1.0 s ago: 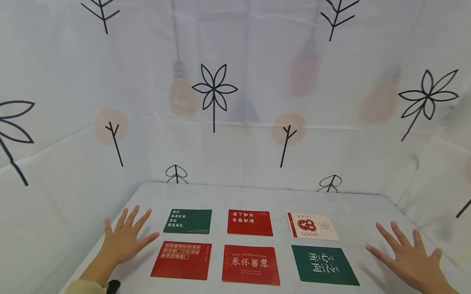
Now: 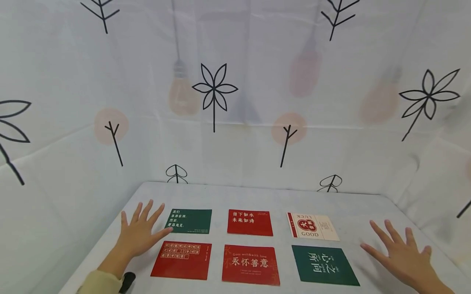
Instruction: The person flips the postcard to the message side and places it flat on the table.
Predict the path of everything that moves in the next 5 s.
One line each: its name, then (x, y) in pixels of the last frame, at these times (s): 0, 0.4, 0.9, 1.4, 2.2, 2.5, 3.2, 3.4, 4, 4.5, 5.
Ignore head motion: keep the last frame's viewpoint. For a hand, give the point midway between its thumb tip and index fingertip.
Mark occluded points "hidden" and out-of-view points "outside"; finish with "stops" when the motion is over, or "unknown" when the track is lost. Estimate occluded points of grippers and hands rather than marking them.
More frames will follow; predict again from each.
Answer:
left hand: (173, 219) (180, 216) (194, 212) (211, 207) (234, 206) (240, 207) (261, 208) (266, 208) (282, 210) (291, 213) (300, 218)
right hand: (376, 233) (373, 231) (365, 230) (361, 227) (350, 225) (344, 224) (338, 222) (337, 221) (335, 219) (333, 217) (327, 218)

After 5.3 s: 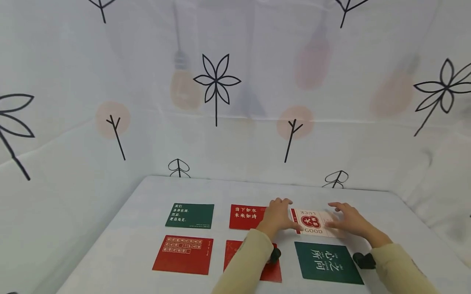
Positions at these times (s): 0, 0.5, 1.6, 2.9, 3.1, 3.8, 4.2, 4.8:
cream and red GOOD LUCK postcard: (316, 223) (316, 223) (316, 222) (319, 220) (319, 219) (317, 214) stops
right hand: (335, 217) (342, 225) (341, 225) (348, 223) (349, 223) (348, 221) stops

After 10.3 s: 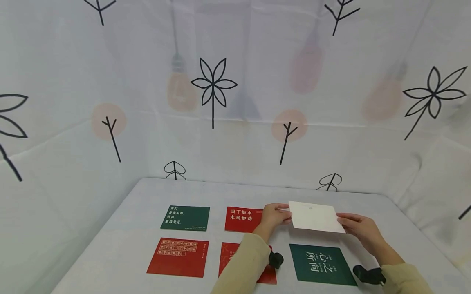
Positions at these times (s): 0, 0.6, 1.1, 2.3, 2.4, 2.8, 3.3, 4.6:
cream and red GOOD LUCK postcard: (315, 216) (313, 218) (313, 218) (311, 222) (311, 222) (311, 222) stops
left hand: (298, 210) (297, 212) (296, 214) (295, 217) (295, 217) (295, 219) (295, 220) (296, 223)
right hand: (345, 217) (344, 217) (343, 218) (342, 221) (342, 222) (341, 222) (340, 224) (340, 227)

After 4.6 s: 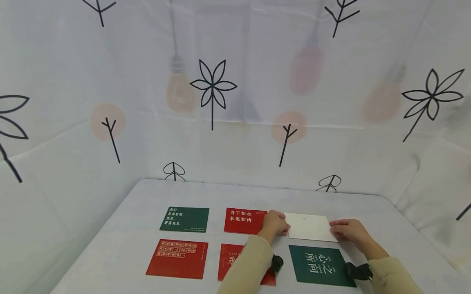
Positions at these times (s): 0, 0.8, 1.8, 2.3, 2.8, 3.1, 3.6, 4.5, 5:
left hand: (296, 224) (297, 228) (299, 237) (303, 240) (303, 245) (302, 248) (301, 250) (301, 247) (303, 250)
right hand: (339, 228) (342, 232) (348, 242) (351, 251) (355, 259) (356, 261) (356, 261) (350, 262) unknown

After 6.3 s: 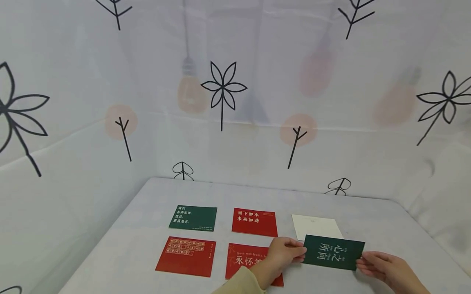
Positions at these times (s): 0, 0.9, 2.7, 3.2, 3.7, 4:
green postcard with four large characters: (332, 252) (336, 252) (337, 262) (336, 266) (335, 271) (334, 271)
left hand: (313, 249) (314, 248) (313, 252) (312, 258) (313, 264) (313, 264)

